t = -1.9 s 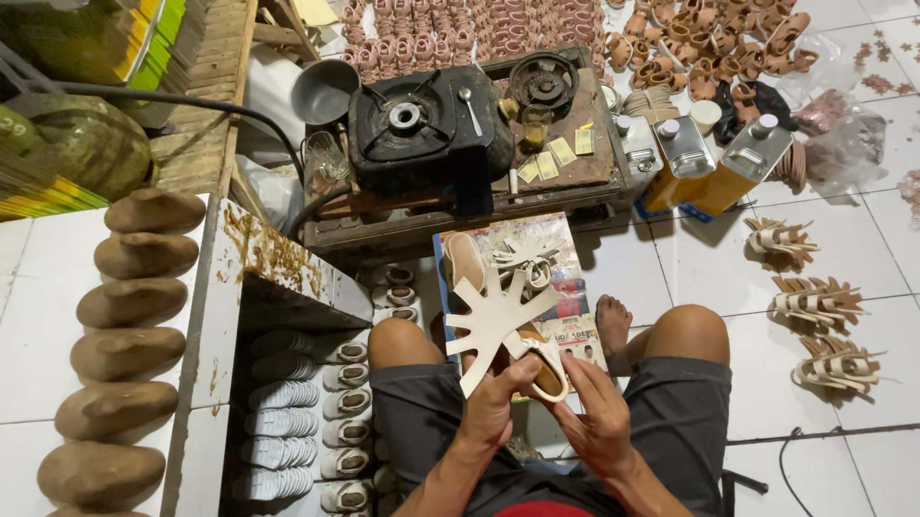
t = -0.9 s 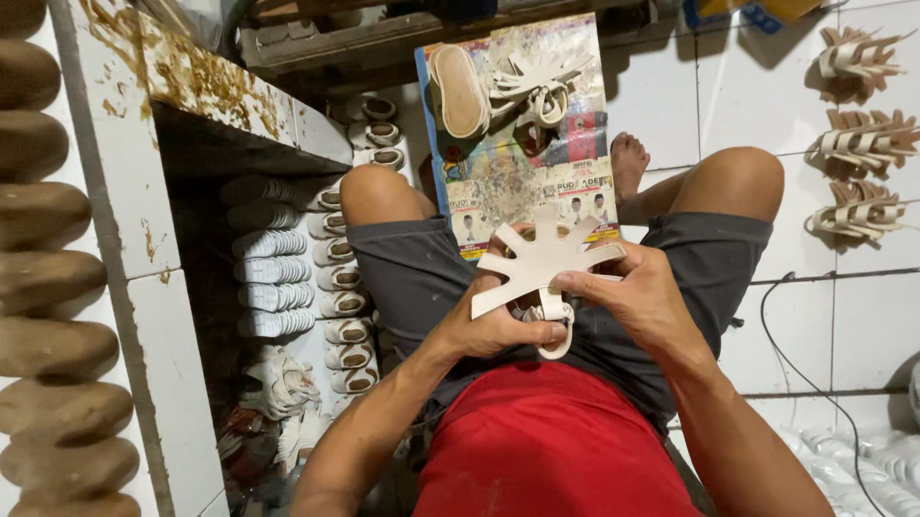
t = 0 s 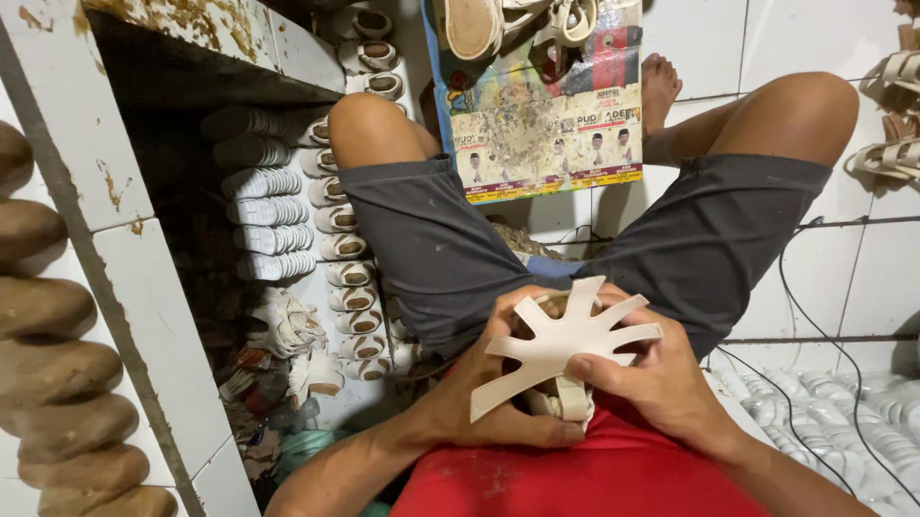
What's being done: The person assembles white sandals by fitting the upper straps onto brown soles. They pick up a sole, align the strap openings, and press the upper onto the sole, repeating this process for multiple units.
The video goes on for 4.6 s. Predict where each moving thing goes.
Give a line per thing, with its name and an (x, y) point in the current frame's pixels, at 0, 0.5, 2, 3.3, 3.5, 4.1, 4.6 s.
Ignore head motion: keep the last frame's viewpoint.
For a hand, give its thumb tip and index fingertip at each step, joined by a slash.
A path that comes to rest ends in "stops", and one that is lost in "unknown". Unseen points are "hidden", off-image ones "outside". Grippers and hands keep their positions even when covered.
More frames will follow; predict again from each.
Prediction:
white strappy sandal on a brown shoe last: (561, 359) (556, 363) (558, 360) (513, 388) (513, 389) (508, 407) (540, 369)
left hand: (566, 438)/(549, 298) (536, 422)/(546, 305) (549, 363)/(545, 315) (480, 389)/(469, 329) (479, 392)/(469, 329) (483, 413)/(474, 344) (528, 376)/(512, 316)
right hand: (578, 366)/(576, 311) (567, 367)/(561, 329) (571, 362)/(551, 319) (559, 355)/(548, 366) (552, 355)/(540, 366) (535, 378)/(531, 383) (581, 369)/(547, 275)

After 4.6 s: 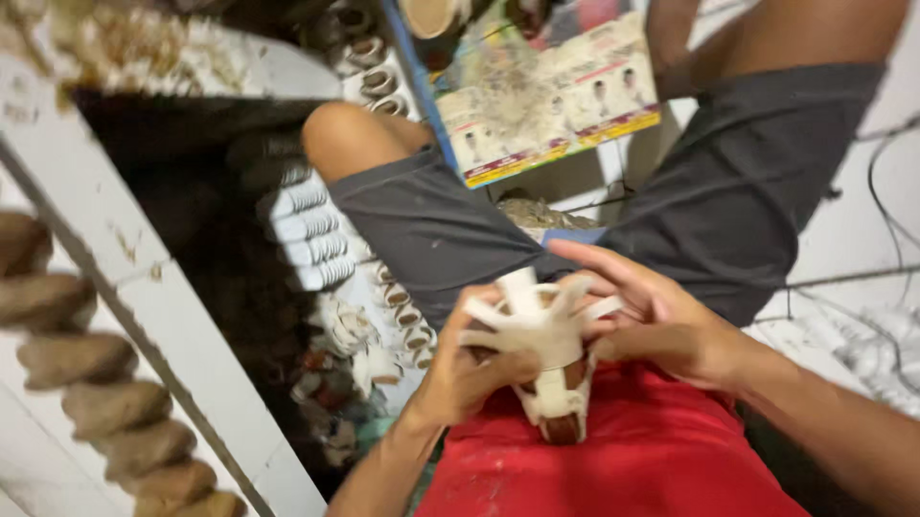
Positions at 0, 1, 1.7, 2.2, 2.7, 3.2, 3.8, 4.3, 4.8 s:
white strappy sandal on a brown shoe last: (546, 352) (625, 344) (591, 303) (543, 276) (552, 282) (616, 337) (625, 376) (554, 344) (553, 345)
left hand: (533, 361)/(513, 300) (567, 332)/(571, 323) (536, 285)/(548, 277) (507, 261)/(520, 239) (514, 264)/(529, 243) (557, 309)/(564, 317) (581, 356)/(608, 238) (538, 341)/(520, 266) (553, 330)/(544, 283)
right hand: (589, 347)/(544, 250) (676, 329)/(647, 281) (614, 287)/(588, 234) (545, 270)/(541, 234) (557, 272)/(539, 221) (666, 310)/(622, 260) (679, 381)/(636, 322) (574, 355)/(557, 245) (574, 282)/(567, 268)

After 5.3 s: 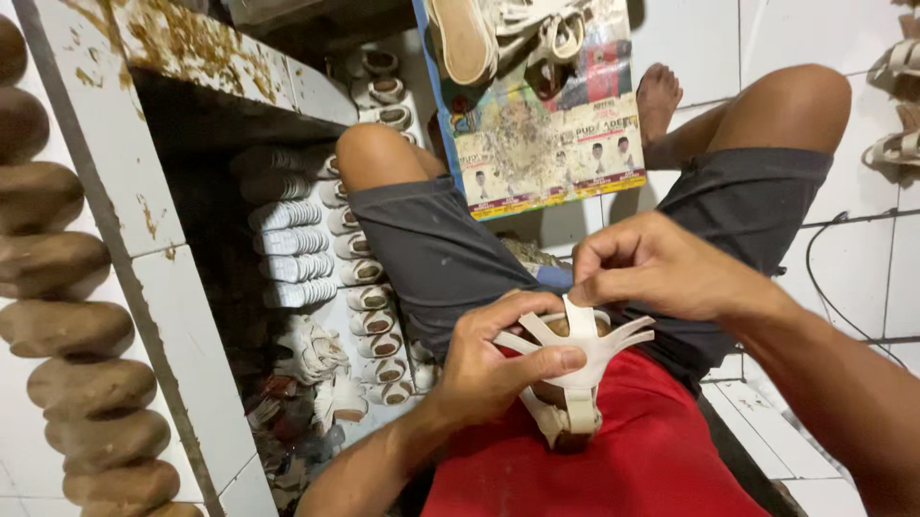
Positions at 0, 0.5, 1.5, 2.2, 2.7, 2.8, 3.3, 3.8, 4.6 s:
white strappy sandal on a brown shoe last: (572, 368) (572, 381) (579, 422) (546, 373) (535, 384) (536, 388) (552, 416) (550, 375) (556, 380)
left hand: (569, 361)/(562, 322) (570, 390)/(568, 339) (573, 452)/(567, 390) (535, 366)/(533, 322) (506, 373)/(505, 326) (503, 381)/(502, 334) (527, 434)/(527, 370) (542, 367)/(536, 322) (553, 372)/(549, 325)
right hand: (587, 288)/(590, 299) (583, 310)/(583, 315) (623, 422)/(606, 390) (609, 340)/(577, 310) (559, 328)/(554, 332) (562, 334)/(558, 336) (573, 372)/(470, 310) (605, 333)/(591, 309) (586, 320)/(585, 335)

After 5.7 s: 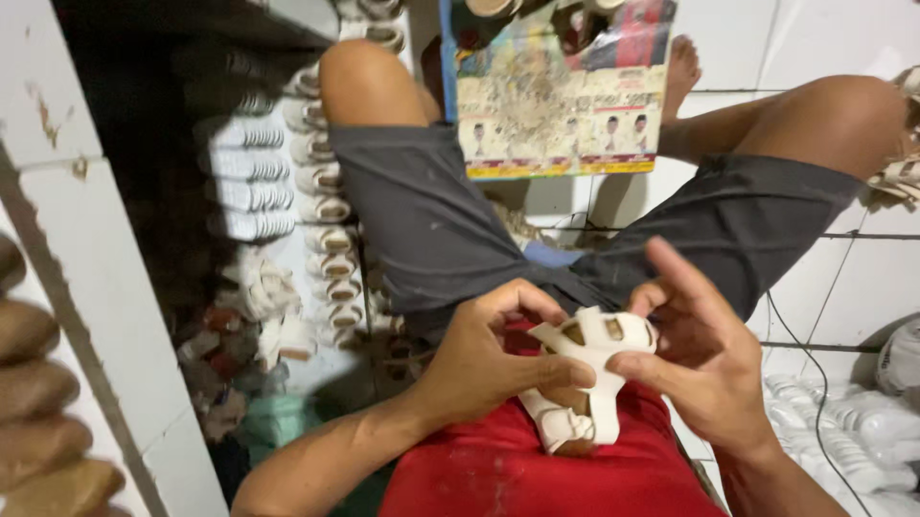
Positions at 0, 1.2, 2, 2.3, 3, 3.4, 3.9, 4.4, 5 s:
white strappy sandal on a brown shoe last: (589, 376) (580, 393) (560, 367) (582, 261) (605, 155) (621, 151) (600, 169) (592, 154) (613, 140)
left hand: (579, 372)/(565, 327) (572, 345)/(566, 345) (577, 333)/(574, 319) (577, 206)/(582, 175) (597, 168)/(576, 114) (606, 147)/(619, 127) (582, 169)/(574, 125) (576, 147)/(576, 120) (614, 224)/(628, 149)
right hand: (616, 366)/(653, 248) (604, 385)/(647, 231) (599, 332)/(602, 245) (620, 260)/(579, 243) (623, 221)/(678, 141) (638, 213)/(701, 160) (620, 244)/(675, 192) (624, 217)/(677, 161) (643, 205)/(698, 154)

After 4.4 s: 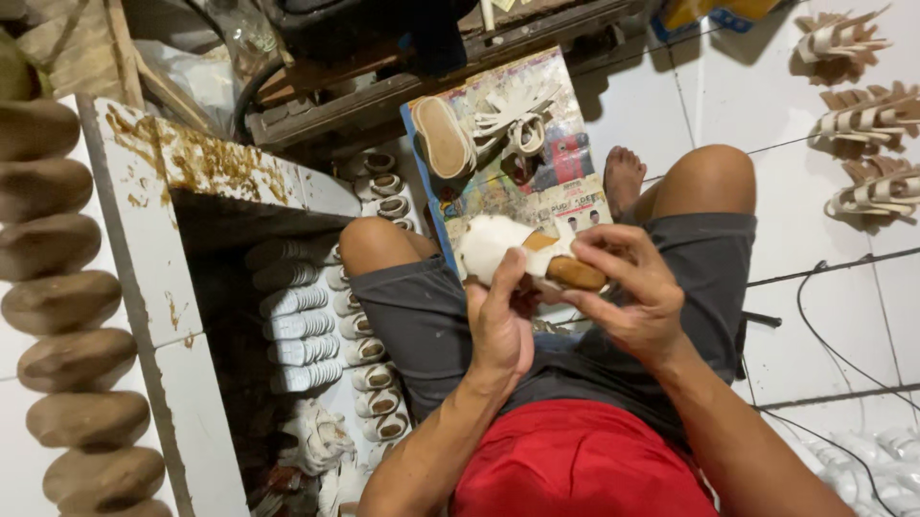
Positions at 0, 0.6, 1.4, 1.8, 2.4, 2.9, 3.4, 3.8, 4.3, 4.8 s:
white strappy sandal on a brown shoe last: (525, 257) (532, 245) (550, 173) (470, 213) (397, 266) (406, 272) (411, 270) (413, 272) (412, 277) (431, 294)
left hand: (511, 256)/(511, 238) (548, 301)/(544, 248) (548, 233)/(524, 224) (440, 259)/(428, 239) (402, 269)/(396, 255) (409, 271)/(401, 265) (409, 273)/(407, 264) (411, 273)/(405, 261) (409, 280)/(407, 268) (429, 323)/(410, 283)
right hand: (566, 295)/(579, 248) (577, 283)/(593, 239) (593, 226)/(586, 211) (496, 270)/(492, 263) (407, 268)/(392, 243) (408, 260)/(411, 245) (413, 256)/(412, 243) (401, 237)/(400, 237) (411, 261)/(421, 252) (432, 321)/(416, 234)

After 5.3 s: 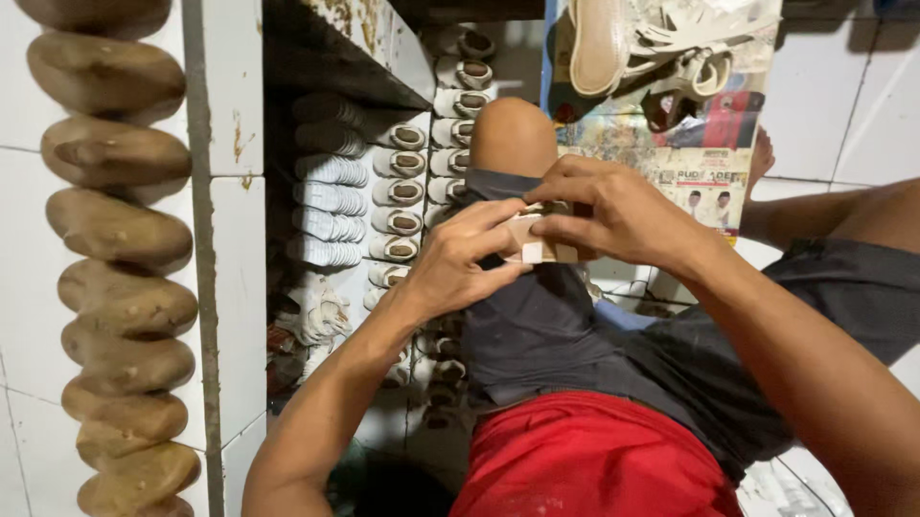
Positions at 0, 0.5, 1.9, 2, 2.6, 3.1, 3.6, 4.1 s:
white strappy sandal on a brown shoe last: (543, 234) (548, 235) (636, 214) (631, 212) (550, 213) (550, 227) (564, 242) (642, 142)
left hand: (519, 263)/(508, 248) (526, 269)/(510, 254) (583, 227)/(643, 231) (567, 230)/(624, 236) (525, 243)/(503, 229) (529, 254)/(510, 239) (538, 255)/(529, 243) (614, 211)/(594, 188)
right hand: (545, 228)/(536, 200) (533, 207)/(533, 194) (643, 182)/(685, 153) (634, 191)/(696, 161) (547, 201)/(537, 171) (546, 211)/(538, 193) (544, 225)/(526, 190) (680, 195)/(679, 143)

